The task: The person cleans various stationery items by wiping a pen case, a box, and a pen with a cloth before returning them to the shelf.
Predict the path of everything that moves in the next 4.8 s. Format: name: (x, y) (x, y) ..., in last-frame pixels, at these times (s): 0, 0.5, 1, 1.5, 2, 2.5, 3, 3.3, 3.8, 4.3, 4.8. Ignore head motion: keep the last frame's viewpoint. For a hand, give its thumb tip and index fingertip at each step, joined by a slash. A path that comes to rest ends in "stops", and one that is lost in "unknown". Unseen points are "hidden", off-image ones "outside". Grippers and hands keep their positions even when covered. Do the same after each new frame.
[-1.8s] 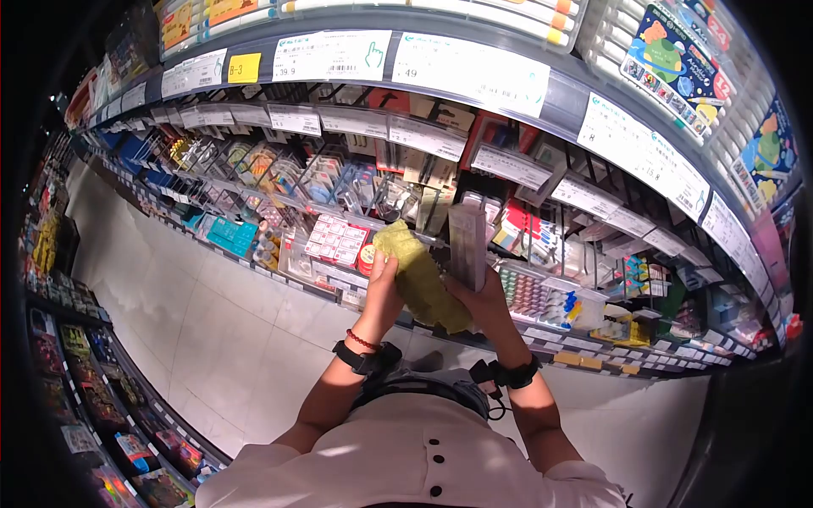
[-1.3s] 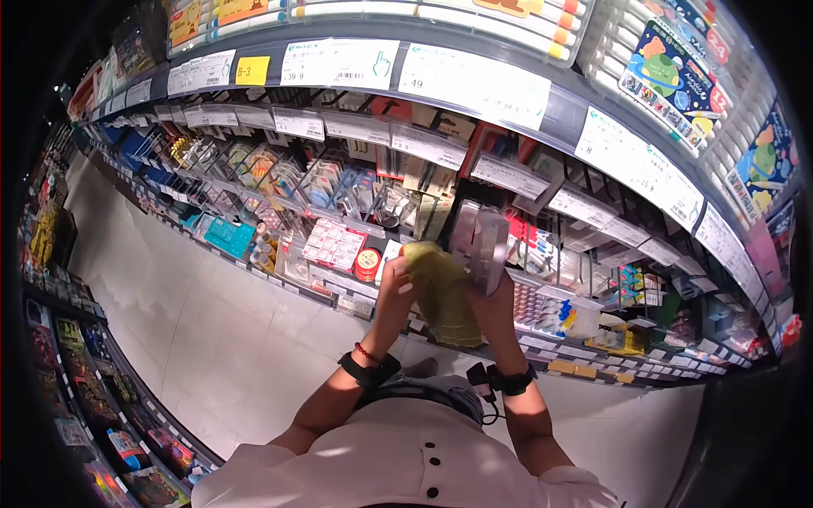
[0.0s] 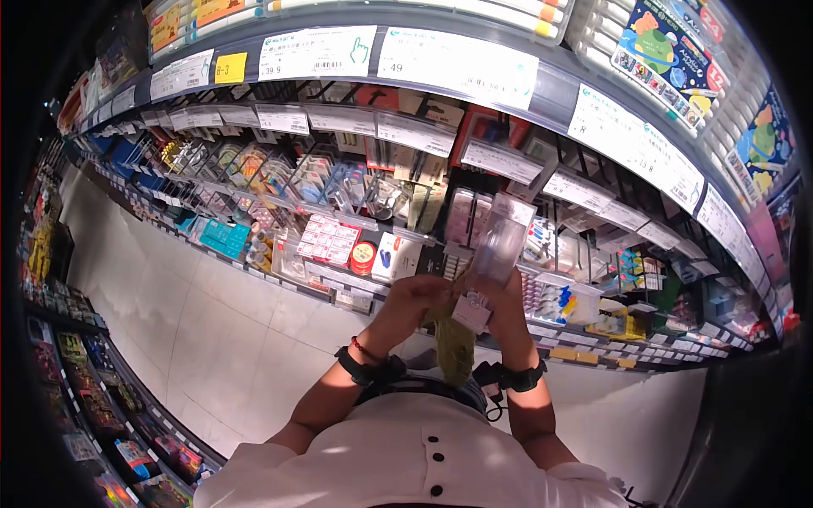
yellow-green cloth: (453, 340) (434, 287) (436, 307) (420, 292) (426, 285) (441, 284) (442, 278) (432, 279) (407, 289) (431, 280) (414, 271)
clear pink pen case: (495, 254) (484, 267) (542, 262) (542, 267) (437, 278) (415, 258) (416, 259) (409, 256) (376, 249) (407, 237) (365, 231)
left hand: (442, 302)/(449, 281) (421, 276)/(443, 275) (403, 309)/(412, 286) (414, 285)/(427, 261) (431, 281)/(432, 273) (395, 239)/(423, 237) (412, 259)/(425, 253) (417, 264)/(416, 254) (377, 251)/(383, 245) (418, 255)/(420, 245) (376, 229)/(341, 213)
right hand: (472, 282)/(476, 264) (460, 293)/(478, 269) (517, 279)/(522, 259) (534, 269)/(536, 271) (517, 272)/(499, 284) (469, 319)/(456, 293) (422, 307)/(464, 259) (464, 286)/(470, 280) (464, 305)/(451, 294) (447, 283)/(446, 273) (431, 317)/(443, 272)

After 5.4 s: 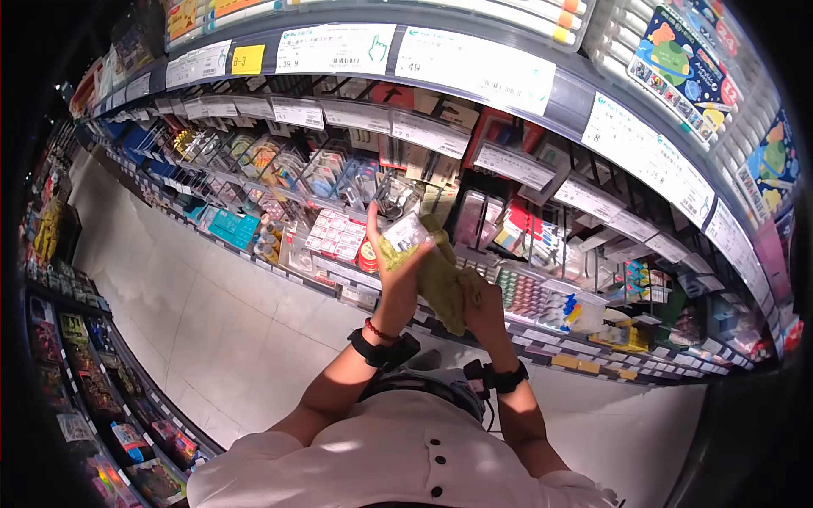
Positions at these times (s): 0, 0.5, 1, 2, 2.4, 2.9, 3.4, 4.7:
yellow-green cloth: (436, 277) (431, 285) (462, 270) (465, 288) (441, 276) (435, 274) (455, 272) (300, 270)
clear pink pen case: (408, 239) (415, 254) hidden hidden hidden hidden (458, 229) (608, 267)
left hand: (428, 243)/(393, 207) (391, 227)/(399, 243) (405, 240)/(423, 236) (411, 252)/(431, 241) (398, 226)/(412, 228) (377, 216)/(396, 206) (435, 254)/(449, 249) (250, 247)/(265, 235)
right hand: (459, 282)/(462, 272) (423, 323)/(440, 276) (468, 295)/(473, 271) (492, 325)/(495, 288) (466, 303)/(468, 282) (448, 300)/(465, 269) (516, 264)/(521, 257) (654, 232)/(666, 229)

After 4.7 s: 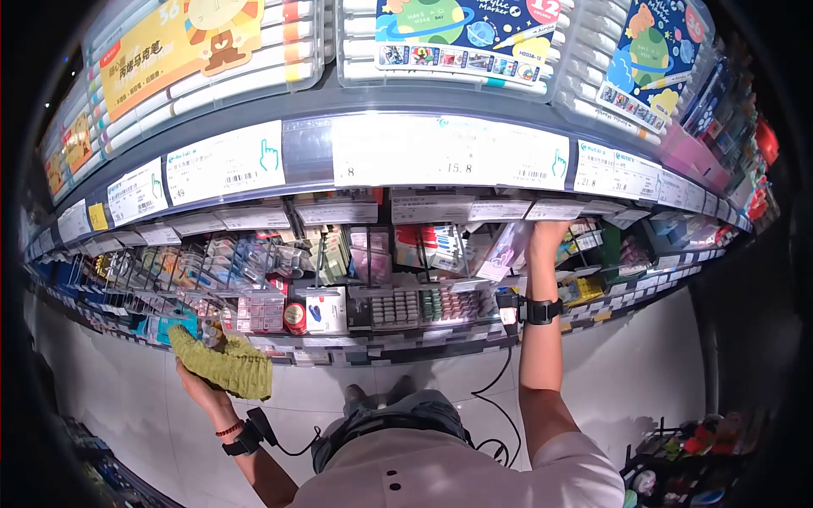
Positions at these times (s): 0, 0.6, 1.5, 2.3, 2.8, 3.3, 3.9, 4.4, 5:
yellow-green cloth: (226, 363) (231, 383) (230, 385) (235, 384) (238, 383) (234, 397) (243, 385) stops
left hand: (177, 358)/(187, 343) (184, 380)/(193, 364) (186, 381)/(195, 365) (189, 381)/(198, 365) (191, 381)/(200, 364) (189, 396)/(197, 380) (195, 379)/(204, 364) (200, 378)/(209, 362) (202, 379)/(211, 364)
right hand: (542, 195)/(556, 185) (543, 192)/(558, 181) (515, 196)/(527, 188) (486, 207)/(502, 192) (433, 199)/(438, 190) (433, 186)/(443, 179) (447, 208)/(476, 196) (444, 212)/(471, 204) (444, 204)/(484, 194)

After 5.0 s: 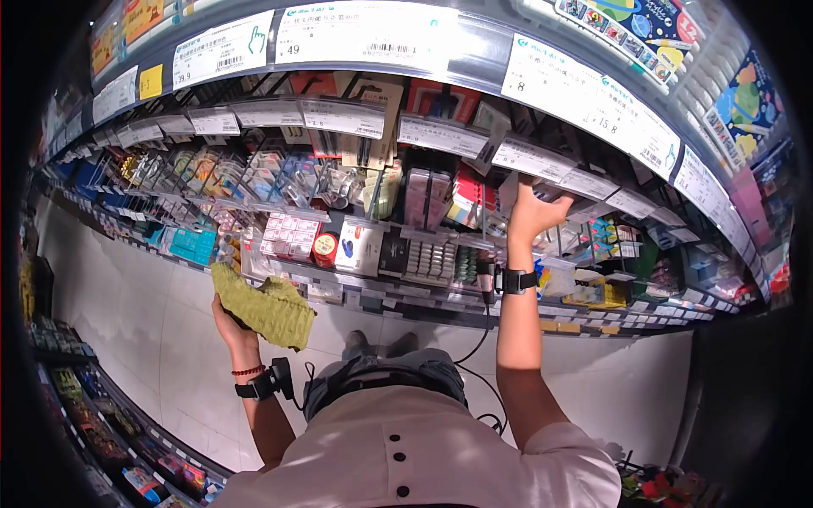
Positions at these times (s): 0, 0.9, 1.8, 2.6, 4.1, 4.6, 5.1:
yellow-green cloth: (266, 309) (267, 306) (266, 317) (266, 312) (254, 313) (250, 337) (248, 335)
bunch of white pen boxes: (546, 193) (547, 238) (410, 192) (405, 197) (405, 183) stops
left hand: (216, 294)/(230, 279) (221, 290)/(234, 274) (217, 304)/(232, 288) (221, 299)/(234, 283) (209, 304)/(221, 288) (203, 336)/(210, 321) (201, 335)/(209, 319)
right hand: (527, 166)/(566, 169) (549, 219)/(555, 188) (389, 182)/(379, 162) (409, 227)/(420, 180) (520, 148)/(530, 139) (518, 129)/(526, 121) (512, 128)/(521, 121)

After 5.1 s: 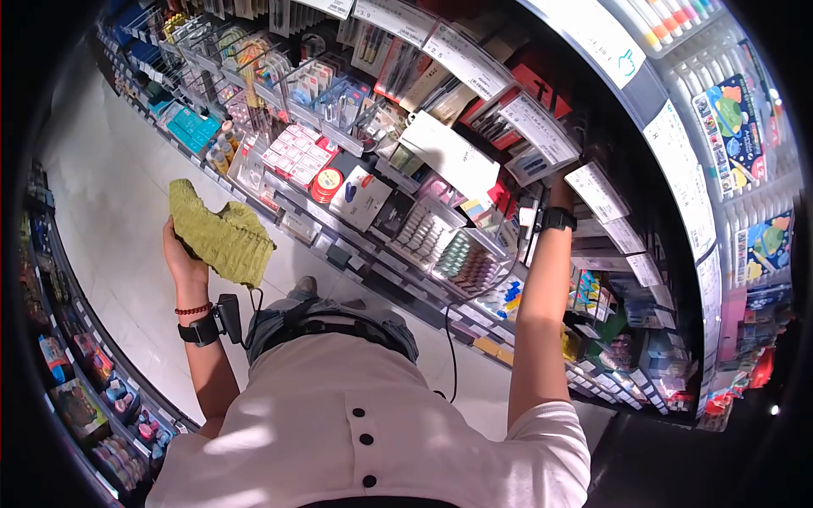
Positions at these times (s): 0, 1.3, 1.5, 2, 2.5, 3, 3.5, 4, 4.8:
yellow-green cloth: (222, 236) (296, 231) (299, 234) (317, 243) (345, 219) (317, 220) (303, 193) (319, 176) (357, 210)
white box with teal fountain pen: hidden (594, 239) (595, 245) (552, 253) (442, 256) (418, 263) (422, 229) (448, 177) (445, 174)
left hand: (173, 217)/(187, 202) (287, 185)/(300, 191) (296, 187)/(306, 194) (340, 209)/(340, 189) (382, 292)/(404, 238) (356, 309)/(367, 287) (349, 226)/(371, 216) (378, 165)/(410, 140) (401, 173)/(402, 139)
right hand: (565, 158)/(575, 157) (581, 211)/(606, 229) (588, 217)/(606, 236) (531, 250)/(573, 256) (394, 281)/(409, 253) (527, 256)/(474, 201) (446, 273)/(467, 219) (455, 210)/(495, 183) (451, 212)/(490, 190)

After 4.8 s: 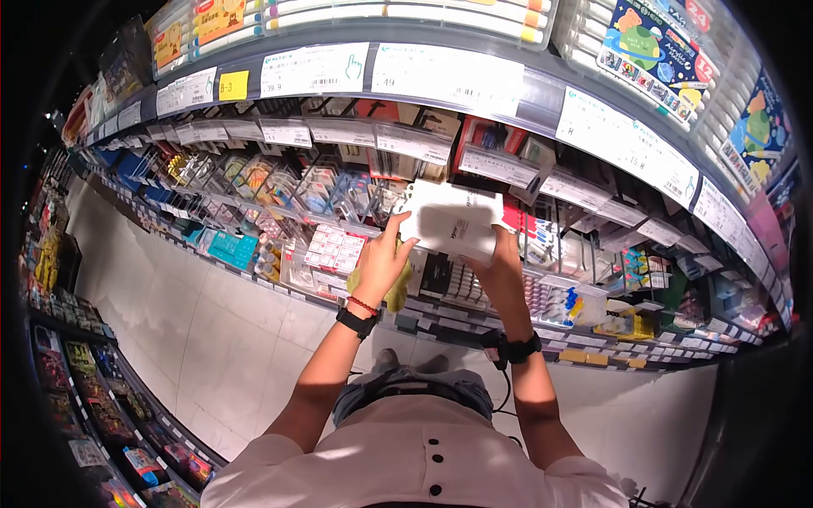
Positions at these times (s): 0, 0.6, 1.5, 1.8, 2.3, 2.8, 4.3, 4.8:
yellow-green cloth: (391, 286) (391, 279) (381, 291) (391, 263) (449, 299) (480, 349) (452, 314) (328, 384)
white box with teal fountain pen: (451, 229) (453, 225) (472, 273) (457, 282) (515, 274) (496, 293) (408, 326) (320, 340)
left hand: (416, 242)/(405, 215) (414, 243)/(395, 212) (341, 262)/(344, 254) (343, 269)/(338, 237) (427, 276)/(437, 266) (475, 301)/(468, 267) (357, 280)/(413, 281) (287, 322)/(320, 315)
right hand: (469, 259)/(495, 226) (474, 256)/(495, 221) (505, 309)/(472, 301) (502, 310)/(453, 321) (513, 332)/(496, 301) (498, 345)/(507, 310) (472, 318)/(458, 303) (323, 392)/(337, 360)

